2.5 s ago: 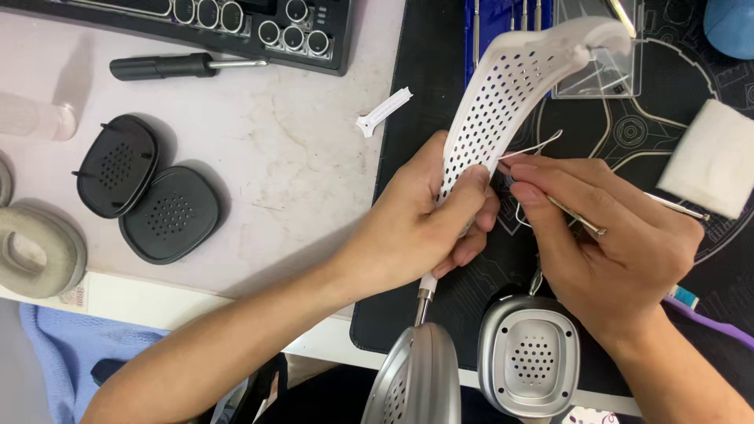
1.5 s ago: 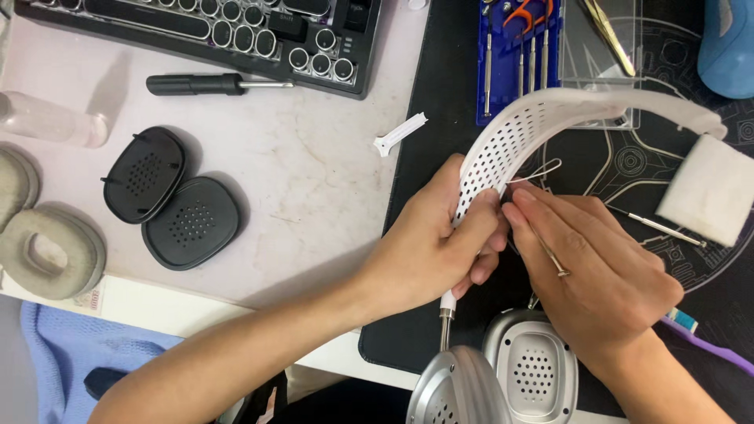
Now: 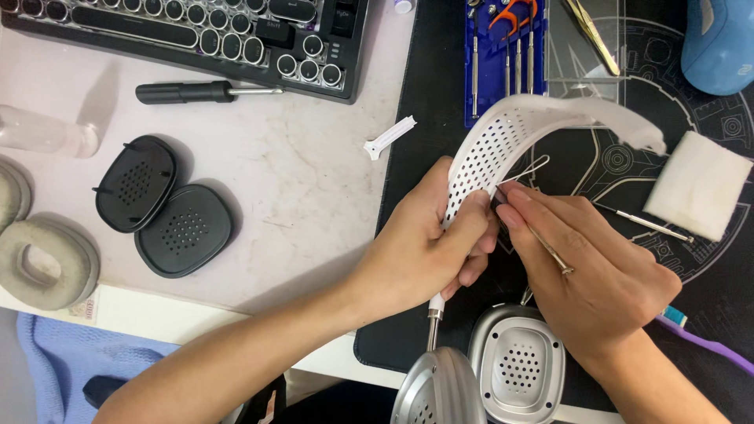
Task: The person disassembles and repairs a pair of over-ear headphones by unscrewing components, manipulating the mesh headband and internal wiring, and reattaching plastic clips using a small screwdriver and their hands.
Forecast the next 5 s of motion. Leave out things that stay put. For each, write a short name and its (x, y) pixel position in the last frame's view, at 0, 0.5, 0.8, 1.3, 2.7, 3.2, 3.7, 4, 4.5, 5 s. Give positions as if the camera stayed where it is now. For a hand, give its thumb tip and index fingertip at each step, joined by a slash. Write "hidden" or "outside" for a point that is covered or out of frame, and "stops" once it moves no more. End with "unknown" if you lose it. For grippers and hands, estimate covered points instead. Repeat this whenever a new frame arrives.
white mesh headband with attached silver ear cup: (485, 155) (485, 165) (487, 154) (490, 152) (486, 154) (485, 164) (491, 167) (487, 165) (466, 158) (444, 159)
small silver precision screwdriver: (549, 250) (562, 245) (572, 238) (572, 238) (574, 217) (570, 225) (562, 231) (591, 236) (667, 214) (655, 198)
left hand: (487, 198)/(486, 202) (489, 204)/(484, 210) (489, 201)/(484, 207) (488, 201)/(484, 204) (489, 198)/(489, 198) (491, 202)/(484, 210) (495, 203)/(484, 210) (493, 202)/(486, 210) (489, 177)/(492, 173) (460, 178)/(438, 192)
right hand: (509, 195)/(508, 194) (514, 188)/(517, 196) (519, 184)/(521, 192) (522, 182)/(516, 194) (525, 183)/(526, 185) (523, 184)/(525, 194) (517, 185)/(521, 198) (534, 184)/(527, 194) (644, 185)/(570, 183) (609, 182)/(575, 137)

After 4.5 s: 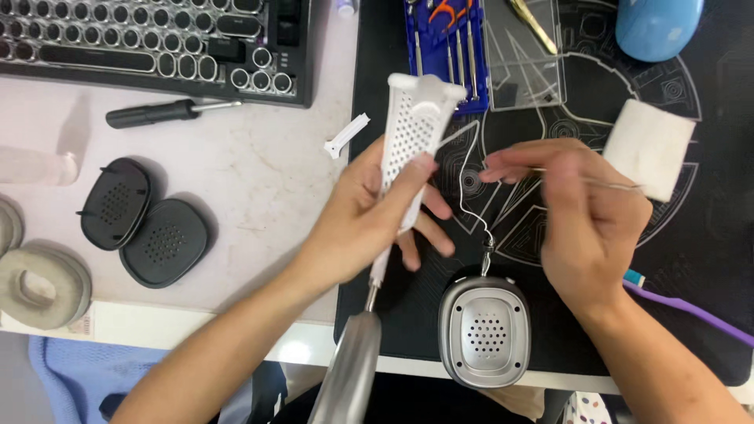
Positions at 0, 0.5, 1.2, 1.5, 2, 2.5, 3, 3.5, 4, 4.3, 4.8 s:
white mesh headband with attached silver ear cup: (409, 147) (386, 150) (385, 161) (384, 168) (408, 177) (413, 180) (406, 157) (403, 162) (402, 164) (402, 163) (407, 174)
small silver precision screwdriver: (583, 179) (572, 166) (525, 151) (501, 172) (517, 193) (509, 189) (555, 173) (491, 196) (484, 198) (484, 204) (484, 213)
left hand: (428, 163)/(438, 159) (403, 166)/(386, 182) (417, 175)/(447, 131) (413, 167)/(417, 147) (427, 190)/(441, 175) (444, 178)/(452, 159) (430, 159)/(433, 155) (426, 159)/(430, 154) (424, 159)/(427, 153) (422, 160)/(426, 155) (425, 167)/(426, 166)
right hand: (557, 155)/(503, 161) (532, 156)/(498, 117) (501, 158)/(460, 121) (448, 184)/(440, 184) (453, 164)/(460, 163) (458, 155)/(462, 154) (560, 158)/(532, 207) (452, 165)/(449, 159) (448, 159)/(446, 160) (447, 162)/(442, 163) (432, 174)/(438, 168)

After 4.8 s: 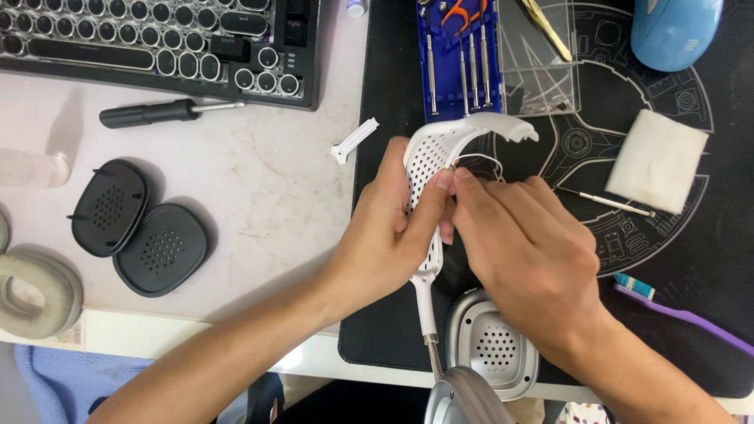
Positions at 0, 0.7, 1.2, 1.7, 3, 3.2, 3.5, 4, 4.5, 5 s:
white mesh headband with attached silver ear cup: (425, 183) (422, 172) (423, 178) (429, 191) (424, 212) (422, 218) (425, 220) (416, 209) (417, 216) (419, 218)
small silver precision screwdriver: (507, 226) (508, 241) (534, 204) hidden hidden hidden hidden hidden (511, 217) (508, 230)
left hand: (445, 176)/(444, 175) (442, 169)/(441, 174) (453, 173)/(457, 147) (458, 188)/(461, 173) (464, 198)/(454, 200) (465, 195)/(463, 187) (466, 196)/(477, 175) (441, 176)/(448, 175) (449, 177)/(452, 173) (448, 179)/(440, 187)
right hand: (452, 184)/(460, 178) (481, 179)/(478, 191) (476, 168)/(478, 148) (492, 147)/(499, 148) (480, 177)/(480, 165) (490, 174)/(496, 143) (494, 162)/(510, 144) (584, 155)/(588, 100) (479, 185)/(475, 183) (466, 188)/(467, 187)

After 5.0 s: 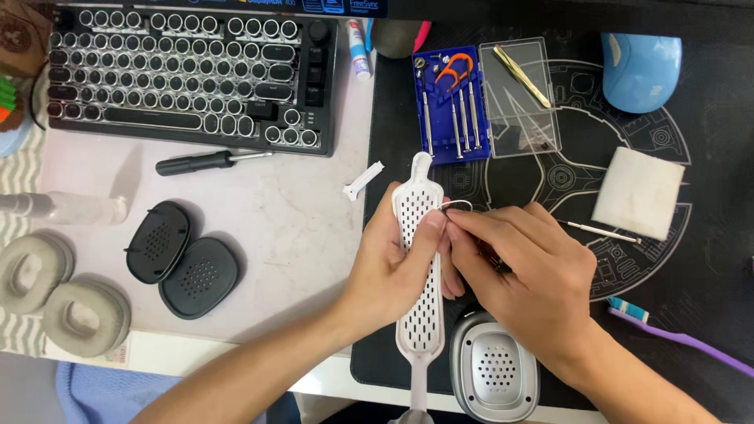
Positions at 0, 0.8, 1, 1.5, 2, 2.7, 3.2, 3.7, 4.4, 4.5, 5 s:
left hand: (440, 213)/(434, 221) (446, 226)/(433, 231) (442, 221)/(432, 227) (439, 219)/(431, 223) (438, 218)/(433, 224) (444, 220)/(432, 225) (440, 218)/(435, 223) (444, 220)/(436, 228) (447, 220)/(436, 226) (449, 222)/(437, 229) (448, 209)/(445, 199)
right hand: (455, 221)/(456, 221) (459, 227)/(458, 227) (455, 226)/(456, 226) (455, 223)/(453, 222) (454, 220)/(453, 219) (456, 231)/(460, 226) (452, 223)/(458, 224) (449, 233)/(463, 242) (446, 230)/(456, 226) (446, 241)/(456, 222) (521, 205)/(509, 200)

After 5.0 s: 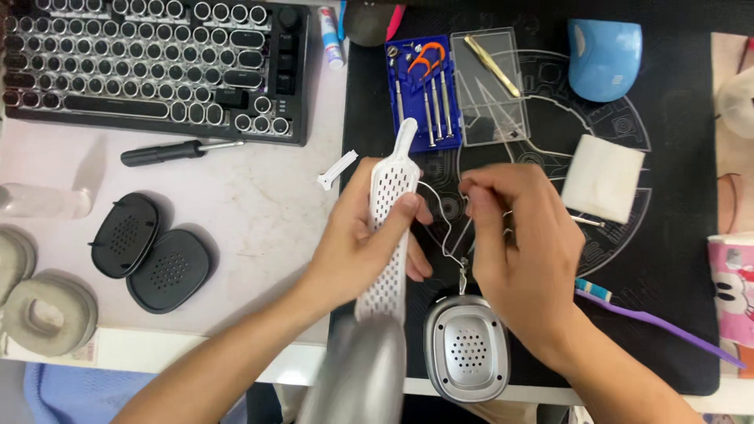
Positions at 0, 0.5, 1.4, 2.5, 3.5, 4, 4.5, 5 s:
white mesh headband with attached silver ear cup: (388, 230) (304, 260) (293, 263) (354, 330) outside outside outside (582, 330)
detached silver ear cup: (467, 349) (467, 349) (467, 349) (604, 268) (411, 240) (411, 214) stops
left hand: (415, 194)/(413, 185) (347, 224)/(359, 209) (319, 209)/(355, 186) (416, 290)/(404, 289) (503, 391)/(513, 381) (488, 379)/(505, 372) (517, 371)/(529, 349) (477, 408)/(486, 375)
right hand: (484, 187)/(472, 183) (410, 241)/(427, 176) (414, 223)/(419, 186) (589, 279)/(580, 208) (382, 243)/(362, 216) (524, 400)/(555, 325) unknown

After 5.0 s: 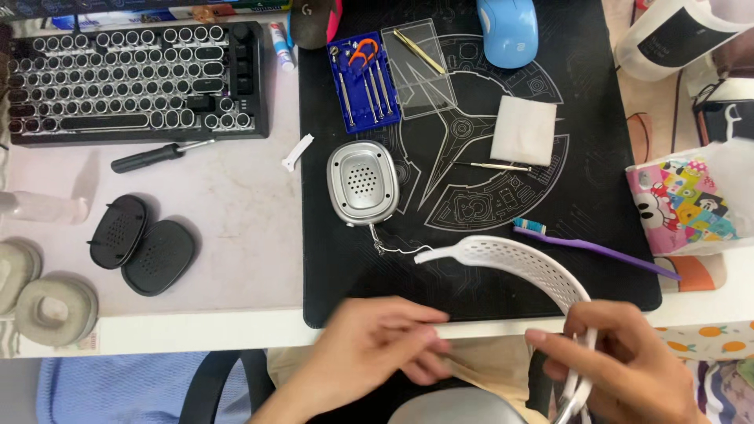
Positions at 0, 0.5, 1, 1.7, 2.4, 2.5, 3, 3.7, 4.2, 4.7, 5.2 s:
white mesh headband with attached silver ear cup: (530, 261) (497, 258) (496, 265) (487, 254) (494, 249) (485, 248) (491, 230) (492, 211) (475, 198) (454, 160) (436, 165)
left hand: (434, 329)/(445, 307) (383, 253)/(408, 231) (437, 342)/(403, 179) (429, 257)/(429, 185) (369, 210)/(441, 174) (429, 207)/(457, 139) (470, 205)/(501, 181) (420, 221)/(429, 223) (414, 219)/(405, 230) (405, 201)/(426, 176) (394, 198)/(411, 187)
right hand: (552, 372)/(545, 338) (554, 273)/(548, 272) (520, 246)/(524, 229) (519, 200)/(528, 178) (548, 192)/(523, 185) (538, 186)/(517, 184) (529, 179)/(526, 178) (535, 206)/(550, 184) (493, 211)/(509, 184) (480, 218)/(501, 188) (475, 234)/(493, 200)

